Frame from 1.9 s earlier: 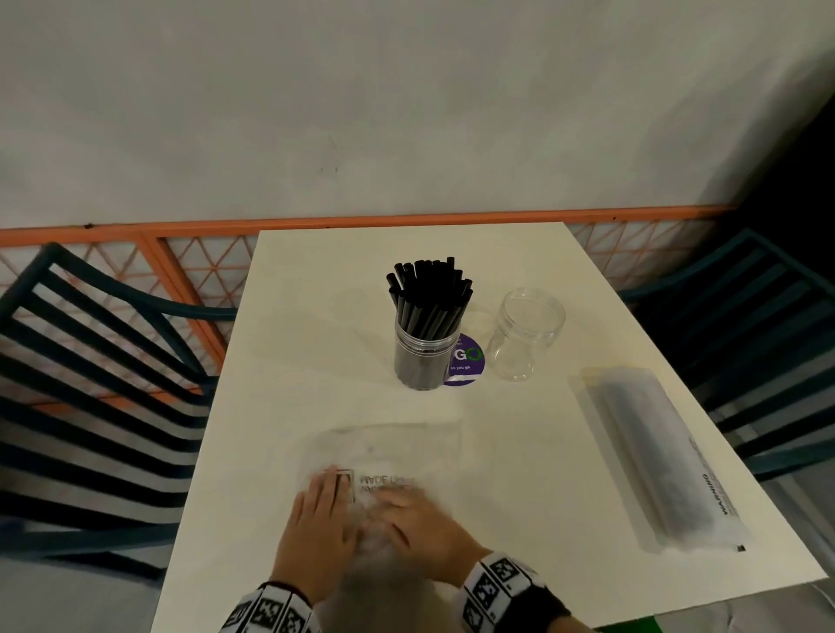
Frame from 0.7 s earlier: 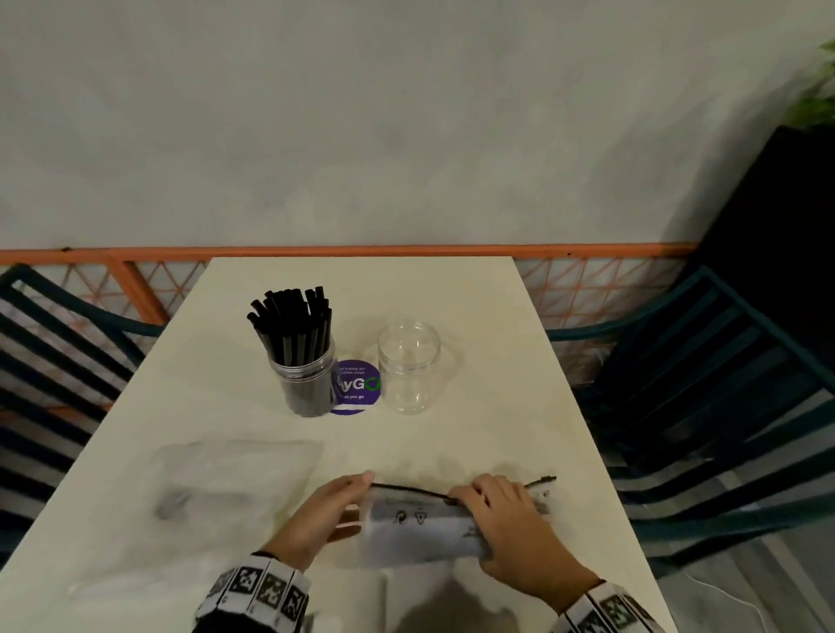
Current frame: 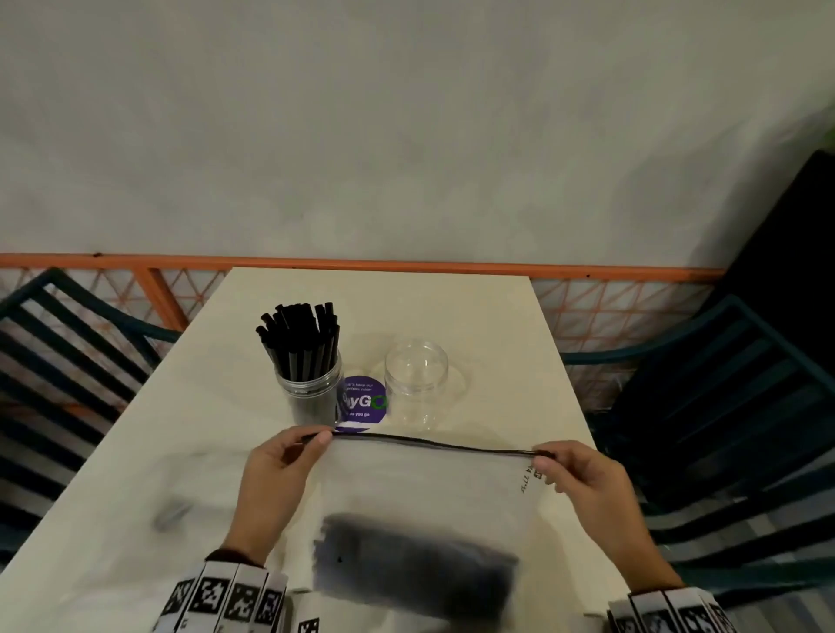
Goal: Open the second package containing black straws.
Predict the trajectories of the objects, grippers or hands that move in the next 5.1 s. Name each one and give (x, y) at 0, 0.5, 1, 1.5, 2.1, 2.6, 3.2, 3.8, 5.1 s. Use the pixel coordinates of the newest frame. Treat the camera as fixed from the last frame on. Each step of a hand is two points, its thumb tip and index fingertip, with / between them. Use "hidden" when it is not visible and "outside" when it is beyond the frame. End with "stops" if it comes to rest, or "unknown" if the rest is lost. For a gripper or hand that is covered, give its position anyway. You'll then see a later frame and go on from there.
frosted plastic zip bag: (424, 522) (438, 496) (443, 480) (447, 476) (453, 478) (440, 485) (445, 483) (410, 448) (385, 449)
bundle of black straws: (415, 568) (450, 546) (433, 538) (439, 527) (450, 534) (432, 542) (438, 552) (403, 501) (374, 481)
left hand: (327, 434)/(333, 430) (509, 411)/(508, 405) (423, 411)/(422, 420) (370, 425)/(386, 410) (358, 409)/(372, 390) (403, 415)/(388, 401) (379, 392)/(388, 373) (343, 404)/(330, 380) (331, 422)/(317, 392)
right hand: (535, 465)/(527, 460) (513, 425)/(509, 416) (553, 413)/(552, 413) (584, 426)/(558, 410) (532, 427)/(552, 430) (522, 429)/(517, 419) (501, 404)/(487, 385) (514, 431)/(513, 418) (524, 426)/(529, 425)

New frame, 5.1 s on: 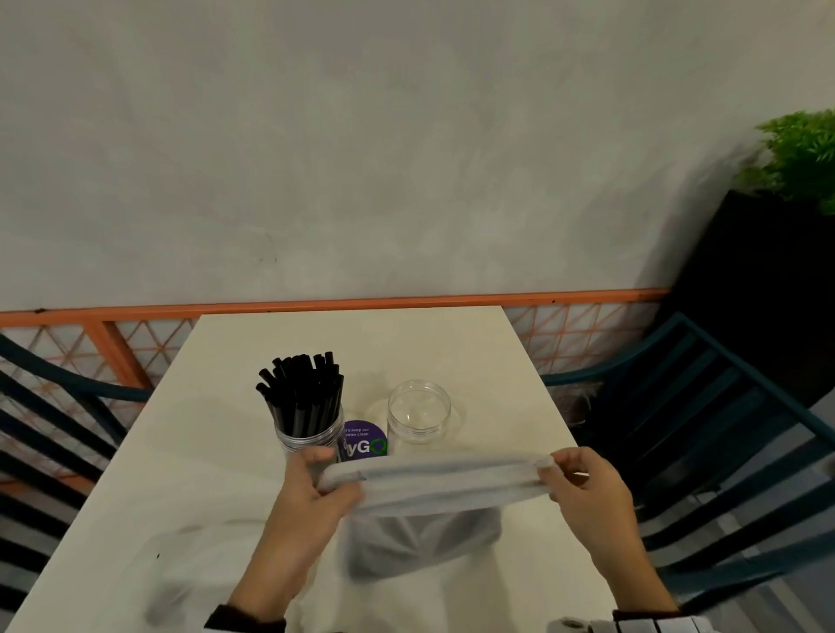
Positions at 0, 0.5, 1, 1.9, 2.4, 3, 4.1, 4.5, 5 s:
frosted plastic zip bag: (428, 506) (429, 514) (443, 513) (446, 521) (452, 522) (434, 521) (440, 545) (445, 540) (461, 563)
bundle of black straws: (423, 542) (418, 524) (433, 555) (437, 543) (448, 549) (430, 553) (469, 593) (453, 576) (460, 594)
left hand: (358, 482)/(340, 451) (364, 474)/(383, 483) (348, 481)/(361, 457) (381, 503)/(397, 507) (378, 502)/(385, 496) (365, 502)/(360, 507) (363, 532)/(376, 531) (358, 516)/(355, 491) (377, 528)/(345, 500)
right hand: (542, 462)/(546, 460) (501, 481)/(490, 475) (551, 487)/(519, 464) (517, 493)/(500, 503) (547, 495)/(539, 502) (509, 507)/(520, 524) (522, 549)/(519, 525) (526, 533)/(530, 546) (540, 539)/(544, 536)

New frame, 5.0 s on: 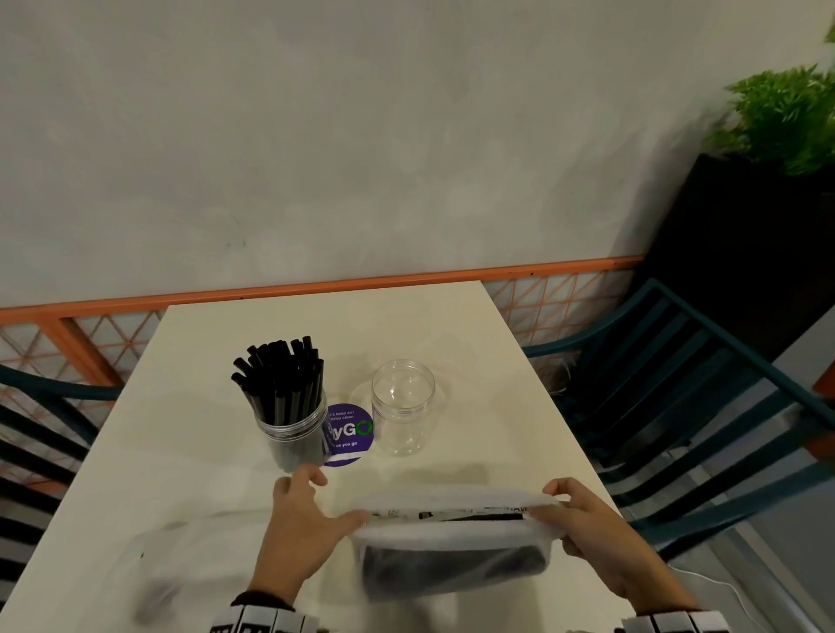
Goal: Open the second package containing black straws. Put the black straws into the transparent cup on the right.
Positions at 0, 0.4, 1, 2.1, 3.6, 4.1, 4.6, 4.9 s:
frosted plastic zip bag: (453, 535) (439, 522) (426, 537) (439, 540) (440, 516) (441, 519) (435, 508) (432, 510)
bundle of black straws: (453, 565) (433, 526) (426, 530) (439, 532) (437, 513) (435, 515) (430, 505) (434, 504)
left hand: (368, 509)/(333, 484) (360, 517)/(382, 519) (349, 522)/(364, 493) (385, 541)/(364, 512) (381, 511)/(378, 448) (392, 481)/(388, 489) (398, 488)/(401, 440) (383, 468)/(386, 476)
right hand: (528, 506)/(532, 503) (513, 502)/(521, 492) (517, 525)/(496, 513) (503, 507)/(508, 499) (432, 510)/(418, 461) (457, 501)/(450, 495) (459, 482)/(441, 463) (434, 506)/(428, 459)

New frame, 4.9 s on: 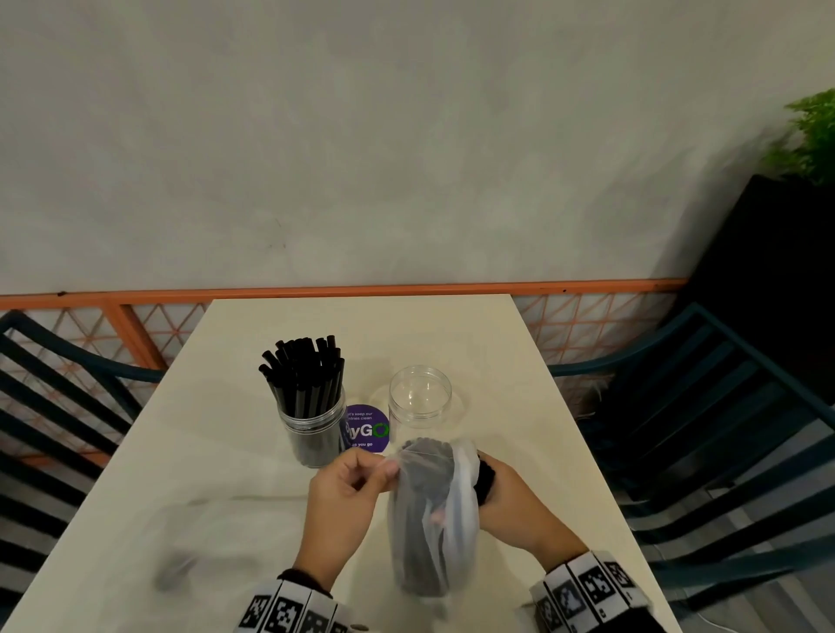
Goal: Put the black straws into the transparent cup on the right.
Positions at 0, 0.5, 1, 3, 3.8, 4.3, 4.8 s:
frosted plastic zip bag: (434, 516) (429, 509) (429, 511) (386, 533) (422, 502) (416, 489) (431, 490)
bundle of black straws: (437, 509) (453, 499) (453, 495) (432, 497) (412, 457) (408, 434) (420, 422)
left hand: (391, 468)/(392, 476) (409, 489)/(403, 451) (391, 467)/(398, 473) (350, 462)/(365, 454) (367, 477)/(344, 450) (387, 466)/(367, 455) (420, 489)/(422, 465)
right hand: (436, 512)/(435, 465) (439, 508)/(438, 462) (429, 508)/(434, 473) (416, 583)/(414, 501) (468, 486)/(462, 459) (446, 484)/(457, 483) (456, 460)/(473, 476)

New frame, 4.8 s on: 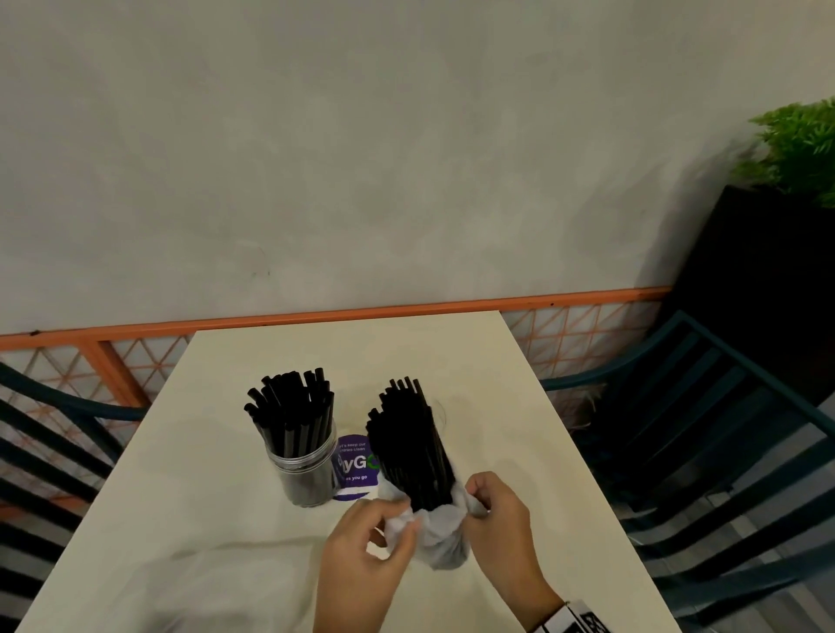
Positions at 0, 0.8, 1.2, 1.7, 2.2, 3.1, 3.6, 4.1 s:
frosted plastic zip bag: (431, 532) (446, 560) (455, 565) (512, 478) (492, 343) (421, 375) (421, 357) (389, 354)
bundle of black straws: (415, 459) (419, 486) (448, 495) (464, 449) (443, 385) (417, 416) stops
left hand: (419, 534)/(420, 508) (476, 504)/(409, 410) (465, 476)/(455, 440) (458, 430)/(451, 394) (453, 417)/(399, 385) (417, 437)/(390, 382) (400, 412)/(407, 394) (349, 381)/(345, 401)
right hand: (455, 495)/(473, 512) (454, 558)/(458, 535) (448, 581)/(459, 532) (522, 476)/(514, 456) (478, 374)/(469, 359) (442, 426)/(401, 427) (464, 394)/(458, 371) (449, 400)/(440, 353)

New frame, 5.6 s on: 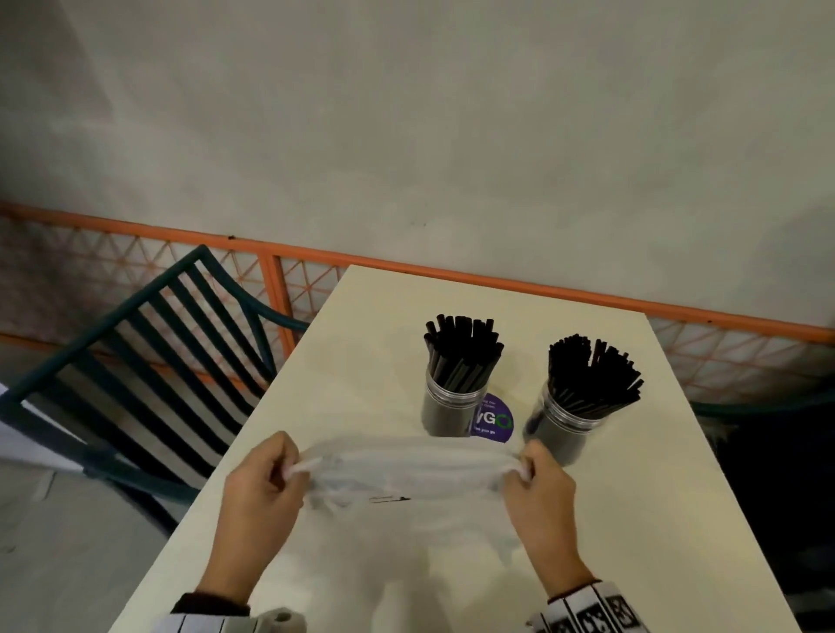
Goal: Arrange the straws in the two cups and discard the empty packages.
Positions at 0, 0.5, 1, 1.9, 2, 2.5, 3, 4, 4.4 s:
frosted plastic zip bag: (407, 483) (383, 444) (358, 489) (364, 520) (368, 515) (336, 475) stops
bundle of black straws: (581, 392) (581, 392) (581, 392) (581, 392) (581, 392) (581, 392) (583, 380) (591, 372) (582, 378)
left hand: (297, 472)/(291, 478) (275, 439)/(278, 447) (242, 539)/(250, 523) (347, 514)/(332, 483) (347, 505)/(334, 463) (573, 496)/(540, 422) (628, 410)/(559, 334) (631, 385)/(600, 334) (619, 388)/(592, 349)
right hand: (510, 473)/(526, 479) (453, 464)/(447, 468) (368, 512)/(408, 439) (371, 516)/(375, 508) (407, 502)/(398, 498) (624, 481)/(634, 443) (586, 416)/(629, 333) (576, 375)/(593, 335) (565, 381)/(580, 344)

